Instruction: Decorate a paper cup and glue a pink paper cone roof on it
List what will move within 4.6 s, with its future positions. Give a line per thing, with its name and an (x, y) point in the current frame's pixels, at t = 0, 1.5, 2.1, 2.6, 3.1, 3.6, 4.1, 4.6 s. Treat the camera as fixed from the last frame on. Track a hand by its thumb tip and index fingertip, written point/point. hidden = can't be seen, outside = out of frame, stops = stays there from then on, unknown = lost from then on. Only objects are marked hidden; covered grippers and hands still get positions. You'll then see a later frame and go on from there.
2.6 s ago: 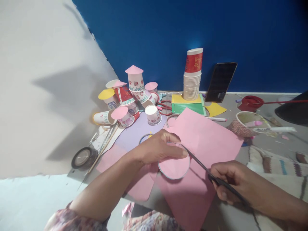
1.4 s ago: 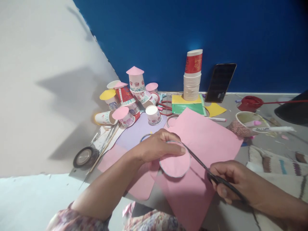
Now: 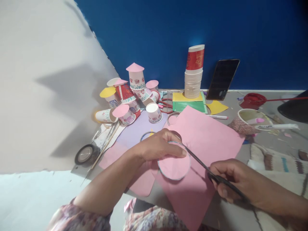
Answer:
pink paper circle: (174, 164) (186, 158) (206, 162) (207, 145) (209, 141) (213, 141) (195, 127) (195, 134)
black-handled scissors: (209, 171) (228, 154) (237, 154) (239, 144) (241, 140) (256, 139) (231, 140) (208, 146)
left hand: (191, 157)/(175, 158) (195, 142)/(184, 154) (200, 139)/(190, 154) (188, 165)/(187, 144) (173, 138)/(178, 142) (207, 158)/(216, 135) (191, 135)/(192, 133) (195, 132)/(190, 139)
right hand: (205, 192)/(224, 192) (214, 166)/(215, 166) (210, 164)/(223, 160) (212, 149)/(223, 149) (212, 145)/(226, 148) (221, 144)/(225, 144) (209, 144)/(229, 151) (215, 152)/(214, 148)

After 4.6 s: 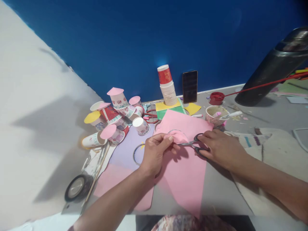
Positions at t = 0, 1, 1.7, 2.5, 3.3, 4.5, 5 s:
pink paper circle: (177, 137) (185, 145) (190, 148) (191, 153) (191, 152) (192, 158) (192, 156)
left hand: (175, 136)/(174, 142) (186, 143)/(177, 138) (191, 146)/(186, 153) (198, 158)/(193, 166) (198, 157)/(193, 165) (196, 164)/(189, 168) (200, 159)/(193, 166)
right hand: (201, 148)/(200, 144) (188, 161)/(189, 153) (191, 152)/(202, 159) (193, 156)/(202, 164) (190, 160)/(198, 167) (199, 162)/(194, 160) (197, 160)/(190, 155)

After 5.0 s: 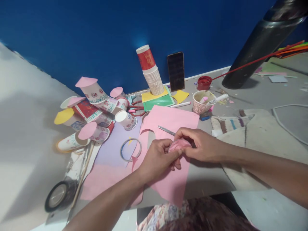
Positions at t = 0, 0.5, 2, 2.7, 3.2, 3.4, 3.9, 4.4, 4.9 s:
pink paper circle: (180, 146) (180, 147) (164, 132) (151, 124) (151, 124) (154, 125) stops
black-handled scissors: (172, 133) (172, 133) (178, 138) (179, 123) (178, 139) (178, 140) (179, 140) stops
left hand: (186, 149)/(180, 156) (184, 150)/(178, 158) (166, 137)/(164, 137) (152, 129)/(149, 129) (151, 128)/(148, 130) (153, 130)/(150, 133) stops
right hand: (185, 149)/(177, 145) (187, 147)/(178, 146) (182, 140)/(188, 139) (181, 134)/(183, 135) (179, 152)/(192, 148) (177, 155)/(192, 149) (178, 153)/(194, 149) (179, 151)/(196, 147) (180, 153)/(197, 148)

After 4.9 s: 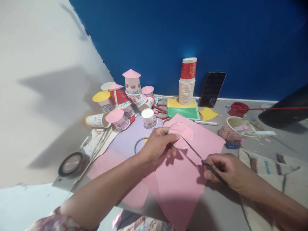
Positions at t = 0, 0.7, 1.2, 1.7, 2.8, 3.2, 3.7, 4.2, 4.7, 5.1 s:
pink paper circle: (182, 135) (182, 136) (183, 137) (179, 132) (185, 137) (197, 147) (196, 149) (194, 152) (197, 160) (198, 163)
black-handled scissors: (204, 161) (203, 161) (204, 161) (202, 156) (196, 154) (201, 151) stops
left hand: (181, 138)/(175, 141) (181, 138)/(177, 143) (182, 138)/(177, 142) (180, 134)/(175, 139) (192, 146)/(184, 137) (210, 159)/(198, 152) (201, 152)/(190, 151) (203, 157)/(191, 145) (203, 153)/(197, 150) (203, 157)/(198, 155)
right hand: (198, 173)/(218, 175) (198, 172)/(219, 175) (197, 175)/(216, 177) (201, 167)/(212, 171) (207, 163)/(205, 165) (198, 162)/(201, 161) (205, 157)/(209, 161) (202, 157)/(204, 161) (202, 158)/(208, 167) (203, 158)/(207, 167)

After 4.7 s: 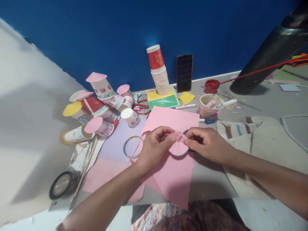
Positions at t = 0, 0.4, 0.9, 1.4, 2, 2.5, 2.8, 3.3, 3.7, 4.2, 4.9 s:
pink paper circle: (179, 144) (180, 146) (178, 146) (180, 150) (181, 156) (182, 158) (183, 156) (181, 150) (172, 145) stops
left hand: (181, 136)/(177, 135) (182, 140)/(179, 139) (178, 142)/(175, 140) (182, 143)/(179, 146) (180, 148)/(177, 155) (180, 150)/(180, 156) (182, 149)/(181, 150) (179, 145)/(175, 150) (173, 137)/(170, 143) (173, 132)/(170, 141) (174, 136)/(171, 142)
right hand: (183, 141)/(190, 147) (183, 141)/(188, 147) (185, 140)/(189, 146) (183, 142)/(188, 148) (182, 147)/(187, 152) (183, 149)/(186, 153) (186, 146)/(189, 151) (185, 142)/(188, 147) (179, 153)/(181, 155) (218, 95)/(223, 84) (203, 122)/(203, 124)

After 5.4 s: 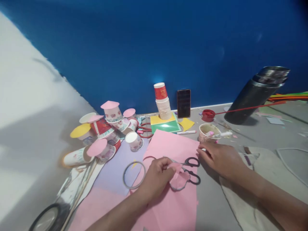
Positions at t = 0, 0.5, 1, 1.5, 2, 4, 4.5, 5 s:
pink paper circle: (179, 176) (179, 176) (174, 171) (179, 172) (183, 185) hidden hidden (174, 164)
large pink paper sheet: (172, 186) (172, 186) (172, 186) (172, 186) (172, 186) hidden hidden (168, 171)
white and blue glue tube: hidden hidden hidden hidden hidden (179, 152) (189, 154) (202, 156)
left hand: (177, 169)/(175, 174) (176, 173)/(174, 176) (177, 163)/(173, 171) (181, 163)/(177, 171) (184, 175)/(185, 181) (181, 188)/(182, 190) (186, 195)/(185, 196) (172, 155)/(172, 162)
right hand: (200, 150)/(201, 152) (247, 119)/(241, 136) (238, 167)/(240, 175) (224, 170)/(228, 178) (194, 152)/(198, 160) unknown

